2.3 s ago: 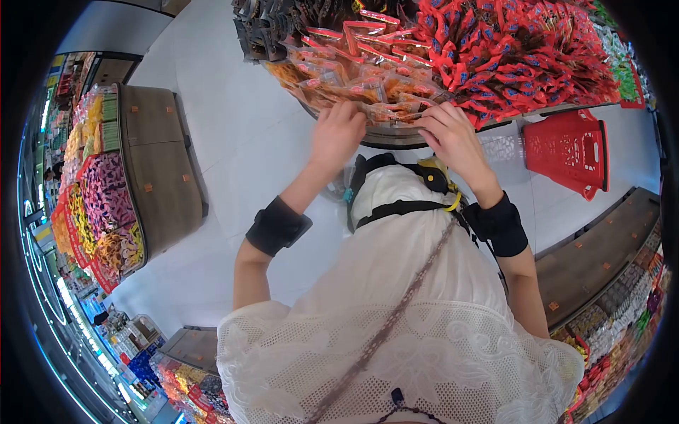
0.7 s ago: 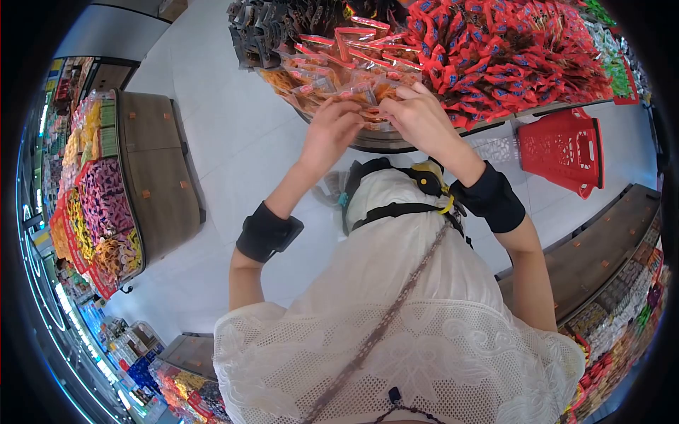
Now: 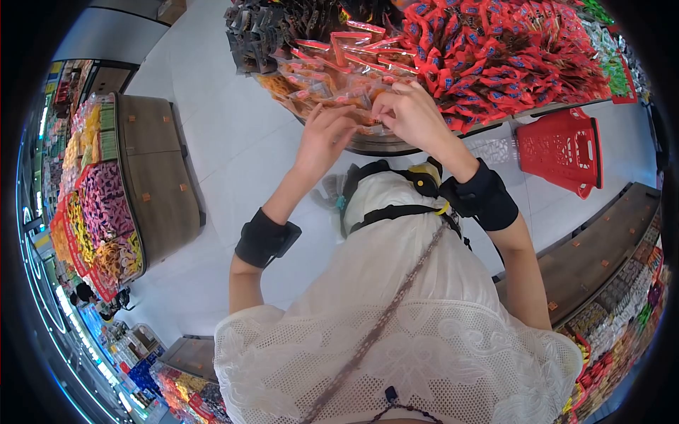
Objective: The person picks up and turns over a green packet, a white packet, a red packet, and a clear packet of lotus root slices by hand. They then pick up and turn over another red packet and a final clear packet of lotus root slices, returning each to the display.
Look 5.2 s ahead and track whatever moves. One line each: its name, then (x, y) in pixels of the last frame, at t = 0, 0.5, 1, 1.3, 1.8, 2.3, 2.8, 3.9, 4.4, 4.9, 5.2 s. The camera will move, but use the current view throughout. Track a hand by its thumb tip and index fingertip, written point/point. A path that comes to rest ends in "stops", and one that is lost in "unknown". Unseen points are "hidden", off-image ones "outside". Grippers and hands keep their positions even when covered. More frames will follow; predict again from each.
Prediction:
left hand: (352, 131)/(350, 126) (356, 131)/(355, 124) (359, 132)/(355, 126) (355, 130)/(352, 125) (353, 130)/(353, 126) (337, 103)/(331, 91) (340, 107)/(336, 97) (372, 107)/(368, 87) (373, 136)/(371, 114) stops
right hand: (382, 115)/(382, 111) (426, 116)/(427, 108) (429, 129)/(428, 126) (423, 130)/(426, 130) (422, 104)/(422, 93) (403, 96)/(405, 90) (410, 97)/(408, 93) (413, 105)/(416, 94) (416, 120)/(413, 110) stops

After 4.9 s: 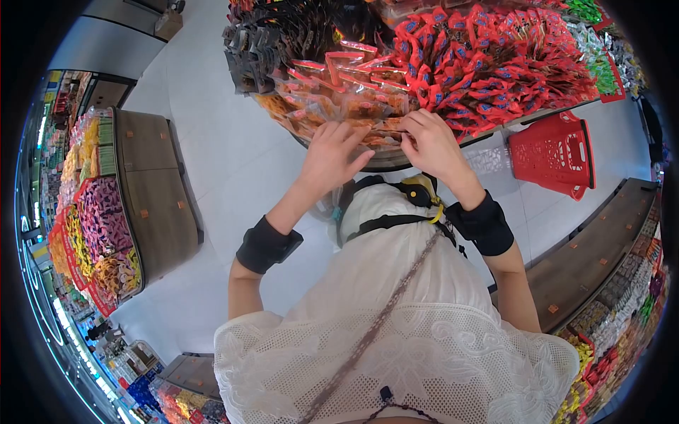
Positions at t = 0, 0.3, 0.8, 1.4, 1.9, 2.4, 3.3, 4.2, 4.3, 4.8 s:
right hand: (408, 136)/(407, 129) (408, 136)/(406, 129) (408, 136)/(406, 129) (409, 137)/(407, 128) (408, 136)/(408, 131) (408, 136)/(408, 131) (414, 135)/(411, 126) (552, 113)/(554, 98) (559, 112)/(560, 97) (558, 107)/(558, 89)

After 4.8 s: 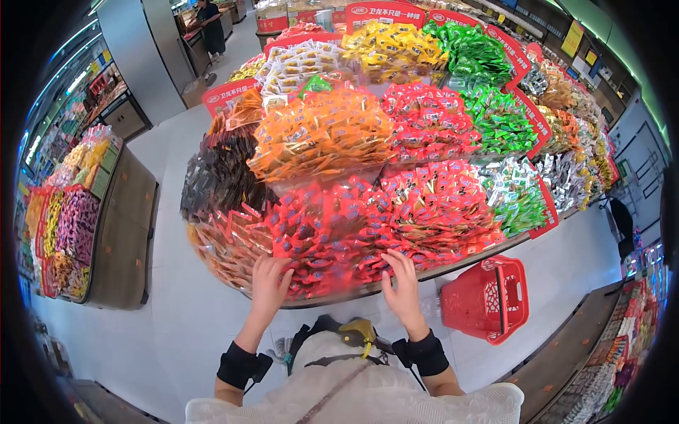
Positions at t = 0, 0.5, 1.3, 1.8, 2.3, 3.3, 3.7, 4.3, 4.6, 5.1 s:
clear snack packet with red label and red edges: hidden hidden hidden (340, 73) (335, 76) (361, 93) (344, 215) (333, 230) (327, 224) (331, 224)
left hand: (290, 272)/(287, 260) (292, 268)/(292, 263) (293, 268)/(295, 261) (295, 267)/(296, 260) (294, 266)/(295, 259) (296, 268)/(295, 259) (317, 238)/(314, 223) (324, 238)/(324, 226) (319, 236)/(314, 223) (317, 238)/(311, 223)
right hand: (387, 274)/(386, 256) (378, 274)/(375, 259) (372, 114)/(368, 108) (340, 78)/(343, 69) (335, 84)/(330, 72) (376, 92)/(374, 80) (363, 205)/(358, 193) (351, 220)/(345, 216) (354, 213)/(346, 210) (358, 208)/(346, 212)

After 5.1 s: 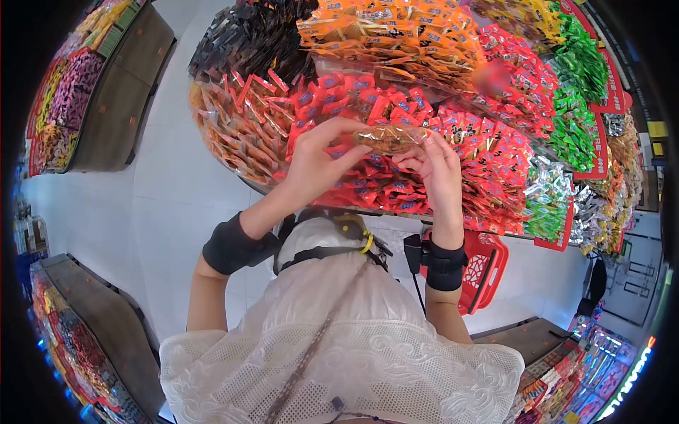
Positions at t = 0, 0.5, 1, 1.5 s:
clear snack packet with red label and red edges: (388, 139) (382, 174) (376, 182) (376, 132)
left hand: (365, 148)/(365, 127) (347, 184)/(360, 180) (345, 194)/(355, 191) (349, 131)/(356, 116)
right hand: (429, 135)/(410, 131) (419, 153)/(400, 148) (401, 166)/(390, 161) (396, 155)/(406, 137)

